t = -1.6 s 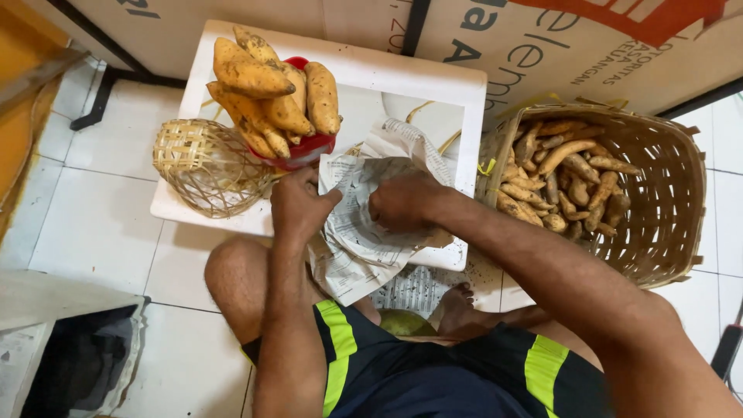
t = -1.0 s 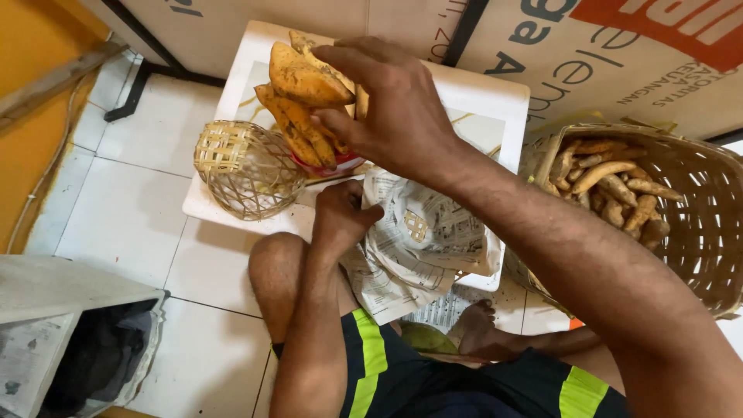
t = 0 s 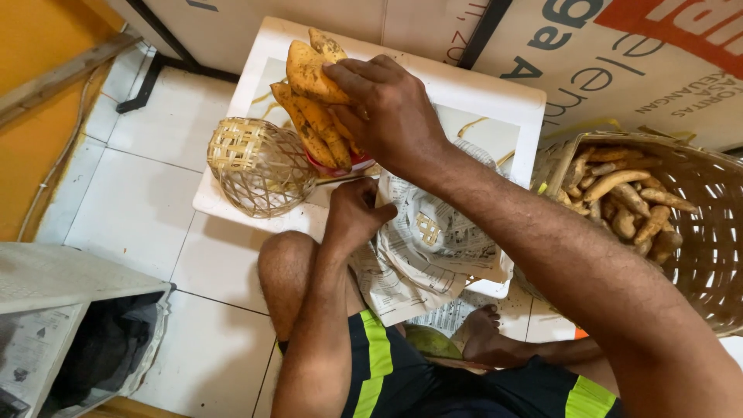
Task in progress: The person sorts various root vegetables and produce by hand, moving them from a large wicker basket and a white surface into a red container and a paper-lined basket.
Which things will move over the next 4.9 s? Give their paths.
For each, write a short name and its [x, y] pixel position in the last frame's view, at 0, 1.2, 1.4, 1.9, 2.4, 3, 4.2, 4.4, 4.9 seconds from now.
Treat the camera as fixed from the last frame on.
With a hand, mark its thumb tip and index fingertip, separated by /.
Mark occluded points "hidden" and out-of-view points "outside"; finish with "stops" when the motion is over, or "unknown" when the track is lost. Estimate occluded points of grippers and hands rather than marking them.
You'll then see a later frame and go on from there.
short tapered sweet potato: [316, 74] [452, 237] [449, 246] [449, 246] [448, 249] [459, 249] stops
long thick sweet potato: [326, 45] [326, 45] [326, 45] [326, 45] [326, 45] [326, 45] [327, 76] stops
left hand: [391, 213]/[379, 212] [407, 211]/[391, 212] [409, 211]/[395, 211] [411, 210]/[396, 212] [415, 210]/[397, 213] [410, 211]/[394, 212] stops
right hand: [339, 108]/[331, 68] [482, 245]/[457, 229] [474, 254]/[456, 242] [476, 249]/[471, 243] [464, 258]/[479, 250] [459, 238]/[460, 228] [333, 119]/[350, 94] [335, 118]/[351, 103] [338, 115]/[354, 117]

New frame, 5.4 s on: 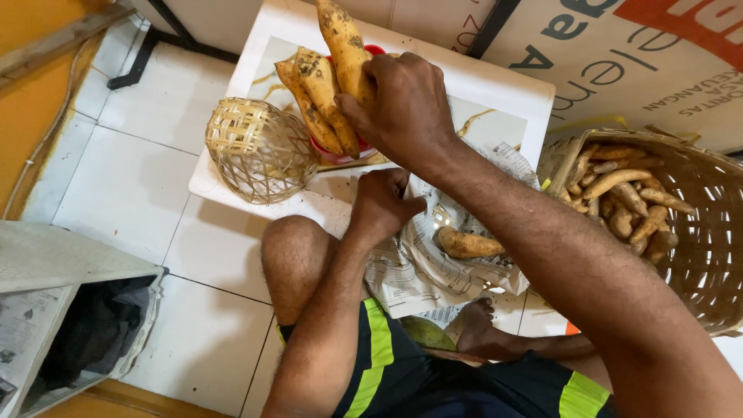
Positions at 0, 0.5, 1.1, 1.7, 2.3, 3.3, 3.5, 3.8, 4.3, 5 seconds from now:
long thick sweet potato: [347, 55] [353, 52] [502, 184] [472, 222] [483, 226] stops
dirt-speckled pointed sweet potato: [323, 94] [323, 94] [323, 94] [323, 94] [323, 94] [323, 94] [323, 94] [317, 92] [316, 90] [350, 93]
right hand: [353, 99]/[374, 104] [358, 91]/[375, 95] [532, 216]/[530, 174] [488, 242]/[489, 230] [523, 222]/[524, 226] [439, 154]/[438, 137] [379, 114]/[379, 85] [312, 109]/[331, 64] [317, 106]/[327, 94] [351, 100]/[365, 66]

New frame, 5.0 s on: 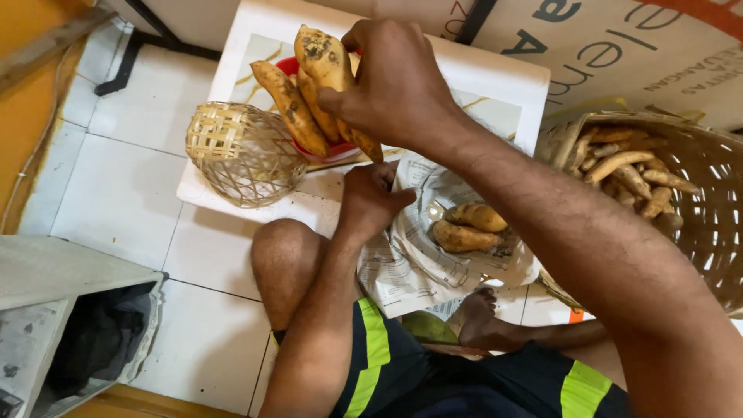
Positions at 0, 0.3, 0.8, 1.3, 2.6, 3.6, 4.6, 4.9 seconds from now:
dirt-speckled pointed sweet potato: [334, 87] [451, 153] [462, 229] [456, 224] [449, 255] [439, 252] [448, 247] [448, 247]
right hand: [333, 95]/[346, 58] [448, 167]/[451, 134] [455, 240]/[448, 196] [451, 241]/[463, 207] [478, 285]/[459, 259] [436, 265]/[435, 257] [456, 244]/[454, 228] [423, 111]/[433, 95]

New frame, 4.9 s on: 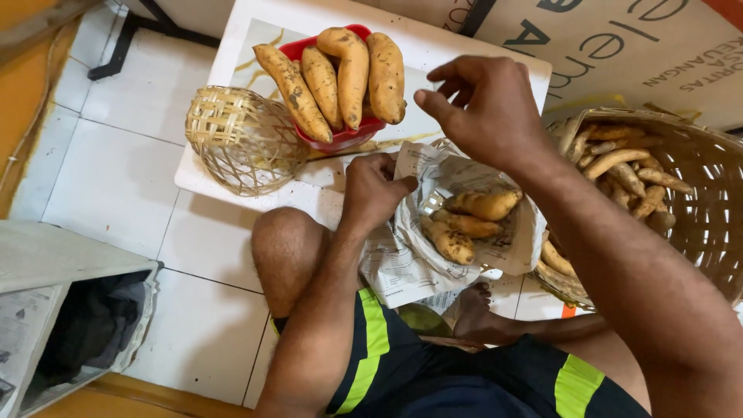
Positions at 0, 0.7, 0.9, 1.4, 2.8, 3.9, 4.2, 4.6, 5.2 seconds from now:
plump oblong sweet potato: [385, 78] [386, 79] [387, 78] [394, 74] [470, 180] [464, 176] stops
right hand: [428, 100]/[438, 84] [380, 60]/[407, 43] [381, 62]/[404, 46] [390, 55]/[414, 40] [494, 179]/[495, 178] [377, 80]/[385, 59] [343, 56]/[363, 38] [346, 57]/[364, 42] [364, 39]/[376, 22]

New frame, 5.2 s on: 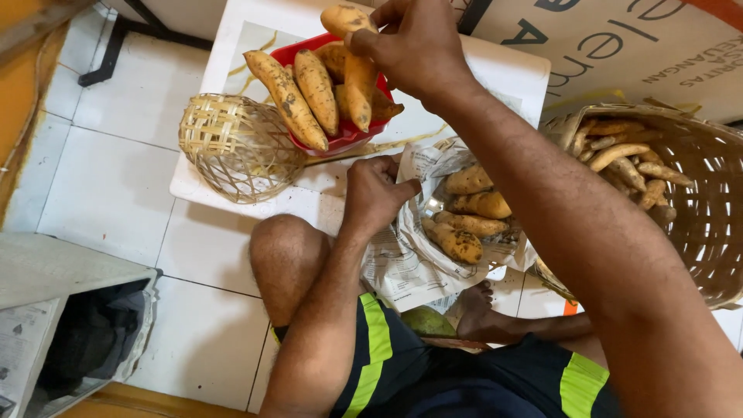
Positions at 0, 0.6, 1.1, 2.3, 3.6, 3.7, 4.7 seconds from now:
hook-shaped sweet potato: [359, 64] [461, 191] [455, 208] [444, 211] hidden hidden hidden
left hand: [416, 187]/[407, 180] [421, 187]/[406, 186] [421, 191]/[405, 193] [424, 190]/[407, 193] [356, 201]/[341, 207] [355, 204]/[340, 210] [408, 181]/[391, 189]
right hand: [361, 41]/[373, 23] [468, 205]/[462, 183] [474, 227]/[464, 221] [453, 222]/[458, 218] [302, 134]/[326, 126] [301, 132]/[327, 122] [306, 131]/[327, 129]

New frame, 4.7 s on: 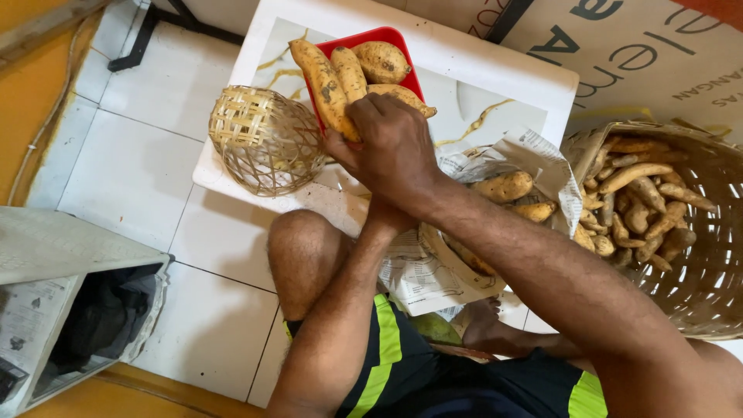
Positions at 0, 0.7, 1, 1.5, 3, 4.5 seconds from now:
long slender sweet potato: [324, 88] [481, 199] [479, 198] [460, 228] [480, 227] [475, 221]
right hand: [333, 128]/[353, 127] [503, 223]/[511, 207] [505, 226]/[513, 199] [451, 245]/[470, 237] [481, 201]/[466, 189] [493, 181]/[499, 183]

